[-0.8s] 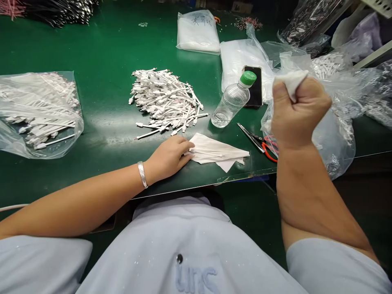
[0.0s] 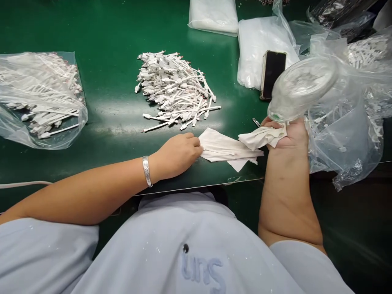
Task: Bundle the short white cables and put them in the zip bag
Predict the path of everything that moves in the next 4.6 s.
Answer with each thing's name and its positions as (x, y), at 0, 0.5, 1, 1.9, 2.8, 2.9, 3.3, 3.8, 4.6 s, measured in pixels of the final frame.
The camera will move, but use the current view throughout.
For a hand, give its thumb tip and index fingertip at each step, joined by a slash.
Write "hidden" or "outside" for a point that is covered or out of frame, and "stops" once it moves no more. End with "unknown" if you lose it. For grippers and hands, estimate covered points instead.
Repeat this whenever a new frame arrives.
crumpled white wiping cloth: (263, 136) (342, 51) (220, 146) (219, 153) (216, 154) (219, 154) (218, 154) (258, 156) (239, 156)
clear bottle with green cap: (301, 88) (269, 88) (252, 98) stops
left hand: (199, 153)/(195, 155) (199, 154)/(196, 157) (199, 154)/(200, 156) (201, 153)/(196, 158) (201, 153)/(196, 157) (201, 153)/(196, 157) (200, 152)/(197, 156) (205, 149)/(201, 151) (203, 146)/(203, 149)
right hand: (292, 105)/(291, 112) (294, 62)/(312, 43) (223, 149)/(220, 157) (223, 156)/(215, 159) (222, 157)/(216, 161) (228, 159)/(223, 164) (225, 157)/(219, 161) (263, 162)/(255, 164) (243, 163)/(231, 162)

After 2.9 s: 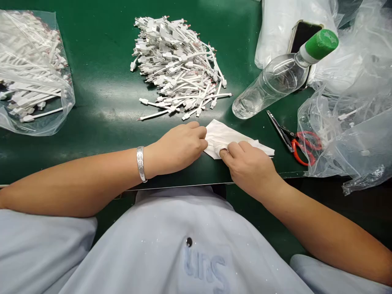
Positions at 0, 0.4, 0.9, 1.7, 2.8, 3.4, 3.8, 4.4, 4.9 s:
bunch of short white cables: (210, 141) (211, 142) (220, 144) (218, 144) (217, 140) hidden hidden hidden hidden
crumpled white wiping cloth: (224, 150) (223, 150) (268, 156) (247, 154) (240, 146) (236, 146) stops
left hand: (204, 148)/(198, 152) (203, 147)/(199, 151) (208, 144)/(204, 145) (207, 140)/(206, 143) (207, 136)/(204, 140) (181, 135)/(185, 140) outside/(12, 142) (33, 115)/(42, 111) (49, 111)/(42, 106)
right hand: (234, 156)/(227, 161) (231, 154)/(223, 158) (273, 163)/(264, 164) (250, 162)/(236, 160) (243, 150)/(232, 149) (225, 155)/(233, 165) stops

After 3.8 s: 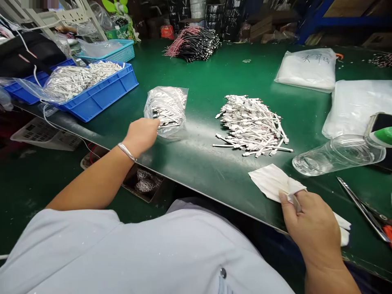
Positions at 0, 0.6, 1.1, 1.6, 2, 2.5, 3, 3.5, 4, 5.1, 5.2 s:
bunch of short white cables: hidden hidden hidden hidden hidden hidden hidden (297, 150) (265, 161) (249, 177) (250, 179)
crumpled white wiping cloth: (295, 195) (295, 195) (295, 195) (295, 195) (296, 194) (299, 195) (309, 198) (317, 213) stops
left hand: (159, 124)/(156, 133) (165, 124)/(166, 123) (171, 125)/(167, 121) (201, 136)/(195, 135) (264, 151)/(255, 141) (257, 131)/(252, 128) (248, 127)/(242, 127) (280, 164)/(286, 162) (265, 174)/(269, 173) (259, 161)/(272, 164) (259, 162)/(274, 166)
right hand: (282, 195)/(292, 210) (282, 195)/(296, 212) (282, 194)/(294, 209) (279, 193)/(283, 194) (284, 192)/(282, 188) (285, 193)/(283, 189) (290, 194)/(288, 190) (287, 132)/(267, 136) (242, 157)/(251, 148) (257, 191)/(243, 195) (259, 193)/(246, 196)

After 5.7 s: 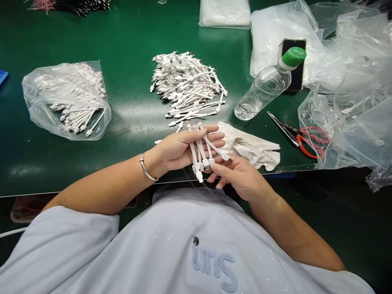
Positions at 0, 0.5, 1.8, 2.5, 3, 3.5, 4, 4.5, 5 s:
bunch of short white cables: (203, 153) (201, 153) (202, 147) (214, 165) (211, 160) (213, 161) (214, 162) (211, 166) (203, 169)
left hand: (206, 132)/(218, 128) (206, 132)/(217, 126) (201, 127)/(217, 121) (223, 214)/(243, 136) (201, 119)/(218, 131) (209, 143)/(217, 129) (207, 145)/(216, 127) (219, 143)/(221, 143) (217, 142)/(219, 140)
right hand: (210, 164)/(207, 168) (201, 165)/(203, 166) (192, 174)/(190, 178) (201, 180)/(194, 169) (199, 181)/(193, 171) (202, 180)/(194, 170) (201, 181)/(194, 168) (199, 186)/(192, 174) (195, 191)/(188, 185)

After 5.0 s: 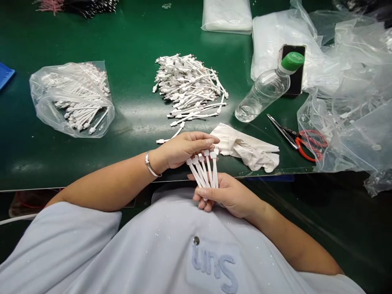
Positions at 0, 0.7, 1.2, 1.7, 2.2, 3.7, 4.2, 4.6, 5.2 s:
bunch of short white cables: (205, 169) (82, 147) hidden hidden hidden hidden hidden hidden hidden
black smartphone: (292, 71) (292, 71) (292, 71) (292, 62) outside (206, 128) stops
left hand: (220, 143)/(222, 142) (92, 154)/(72, 168) (105, 113)/(79, 113) (105, 127)/(90, 113) (225, 160)/(228, 124) (196, 178)/(214, 151) (196, 178)/(215, 153) stops
right hand: (197, 190)/(190, 185) (186, 197)/(179, 185) (241, 152)/(238, 159) (273, 76)/(302, 61) outside (217, 142)/(218, 119) (208, 162)/(220, 116) (207, 164)/(222, 116) (207, 165)/(223, 115)

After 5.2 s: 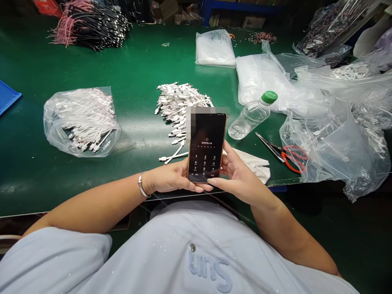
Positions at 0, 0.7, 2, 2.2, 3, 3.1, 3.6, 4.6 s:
black smartphone: (206, 146) (206, 147) (208, 147) (209, 146) (211, 148) (212, 148) (215, 150) (218, 153)
left hand: (200, 193)/(215, 170) (200, 193)/(212, 174) (203, 192)/(210, 172) (203, 191)/(208, 170) (205, 193)/(213, 176) (206, 194)/(215, 178) (206, 199)/(213, 186) (199, 200)/(211, 191)
right hand: (209, 179)/(219, 135) (209, 180)/(218, 136) (202, 164)/(207, 145) (200, 161)/(205, 146) (202, 180)/(209, 144) (203, 182)/(211, 144) (206, 180)/(211, 152) (208, 181)/(212, 159)

